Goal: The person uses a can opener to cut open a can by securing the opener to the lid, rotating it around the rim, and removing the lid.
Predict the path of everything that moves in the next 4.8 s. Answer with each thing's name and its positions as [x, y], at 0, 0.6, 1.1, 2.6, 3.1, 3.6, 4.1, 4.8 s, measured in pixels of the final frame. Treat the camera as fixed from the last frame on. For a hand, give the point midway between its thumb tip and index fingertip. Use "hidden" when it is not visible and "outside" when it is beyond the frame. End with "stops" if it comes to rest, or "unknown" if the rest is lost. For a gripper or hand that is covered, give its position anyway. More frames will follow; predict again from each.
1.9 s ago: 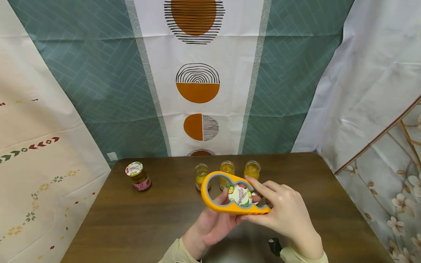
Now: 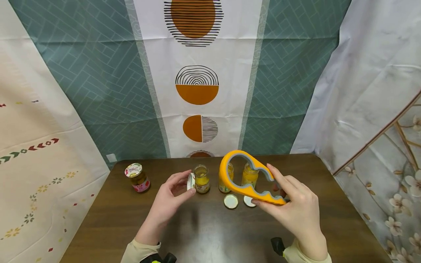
white printed jar lid: [191, 182] [199, 192] [208, 201] [204, 203] stops
left hand: [192, 181] [200, 193] [208, 201] [205, 205] [204, 205] [204, 206] [204, 205] [202, 200]

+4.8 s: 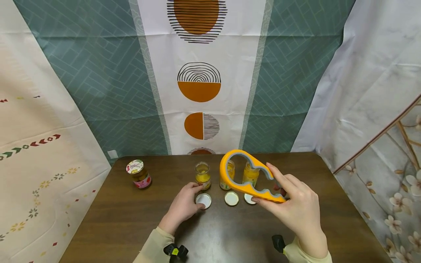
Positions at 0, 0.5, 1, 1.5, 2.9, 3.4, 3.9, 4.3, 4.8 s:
orange and grey jar opener: [249, 177] [248, 177] [245, 177] [245, 177] [245, 176] [246, 177] [248, 175] [246, 178] [236, 188]
glass jar with pink label and brown contents: [141, 178] [141, 178] [141, 178] [138, 176] [142, 176] [163, 172] [207, 182] [224, 197] [231, 205]
white printed jar lid: [135, 167] [135, 167] [135, 167] [135, 166] [138, 169] [159, 162] [207, 170] [228, 186] [236, 193]
left hand: [203, 197] [188, 181] [134, 162] [133, 170] [143, 174] [168, 170] [214, 181] [233, 194] [240, 205]
right hand: [260, 183] [259, 184] [256, 185] [256, 184] [255, 184] [256, 184] [259, 183] [255, 186] [246, 194]

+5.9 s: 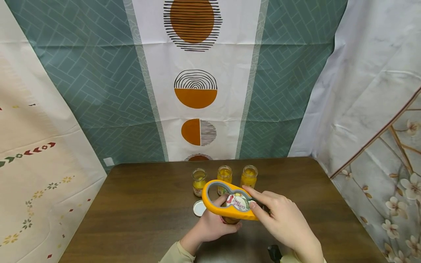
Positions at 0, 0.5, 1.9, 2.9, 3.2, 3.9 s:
orange and grey jar opener: [233, 201] [234, 202] [230, 209] [230, 213] [228, 213] [228, 222]
glass jar with pink label and brown contents: [231, 215] [232, 215] [232, 221] [232, 224] [230, 224] [228, 230]
white printed jar lid: [237, 202] [239, 203] [238, 210] [237, 213] [236, 213] [236, 221]
left hand: [239, 212] [240, 212] [242, 223] [239, 234] [237, 231] [237, 242]
right hand: [245, 197] [245, 198] [242, 201] [237, 208] [235, 214] [236, 223]

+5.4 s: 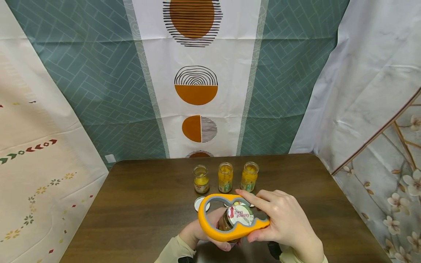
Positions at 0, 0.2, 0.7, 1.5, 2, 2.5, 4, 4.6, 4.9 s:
orange and grey jar opener: [232, 217] [237, 210] [247, 196] [244, 196] [244, 195] [243, 196] [241, 196] stops
glass jar with pink label and brown contents: [230, 224] [228, 217] [208, 199] [164, 177] [170, 179] [172, 179] [168, 182] stops
white printed jar lid: [240, 216] [244, 210] [253, 198] [251, 199] [251, 198] [249, 198] [248, 198] stops
left hand: [236, 238] [234, 233] [218, 208] [174, 177] [174, 181] [176, 182] [143, 166] [184, 172] [195, 175]
right hand: [242, 216] [245, 211] [256, 202] [254, 201] [255, 201] [253, 201] [251, 201] stops

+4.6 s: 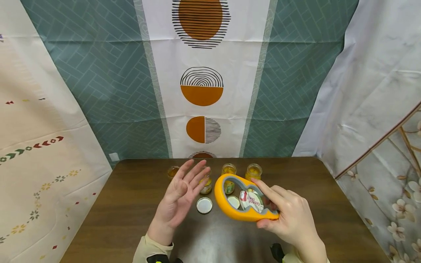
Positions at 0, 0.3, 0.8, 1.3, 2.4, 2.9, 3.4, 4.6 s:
orange and grey jar opener: [244, 199] [245, 200] [238, 207] [229, 210] [249, 191] [262, 182] [268, 178] [306, 184]
white printed jar lid: [251, 201] [252, 202] [245, 207] [236, 211] [196, 194] [177, 202] [179, 205] [179, 206]
left hand: [189, 172] [201, 175] [232, 199] [235, 205] [198, 196] [180, 202] [181, 208] [183, 209]
right hand: [254, 203] [255, 205] [247, 209] [238, 215] [259, 199] [269, 188] [274, 185] [312, 190]

